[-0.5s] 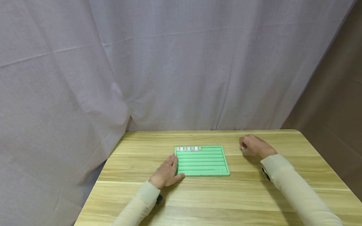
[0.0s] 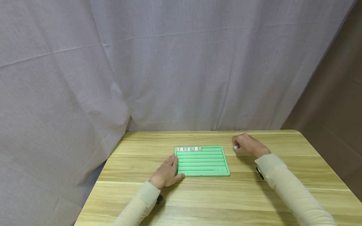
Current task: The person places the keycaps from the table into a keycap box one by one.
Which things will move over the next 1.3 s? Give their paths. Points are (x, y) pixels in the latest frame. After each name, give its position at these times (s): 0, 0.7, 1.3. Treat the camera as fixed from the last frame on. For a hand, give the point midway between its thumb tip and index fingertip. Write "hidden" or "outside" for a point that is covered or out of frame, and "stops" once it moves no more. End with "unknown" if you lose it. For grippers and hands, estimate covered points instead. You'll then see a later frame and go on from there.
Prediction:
white keycap: (236, 148) (229, 147) (221, 146)
right hand: (242, 148) (235, 148) (228, 147)

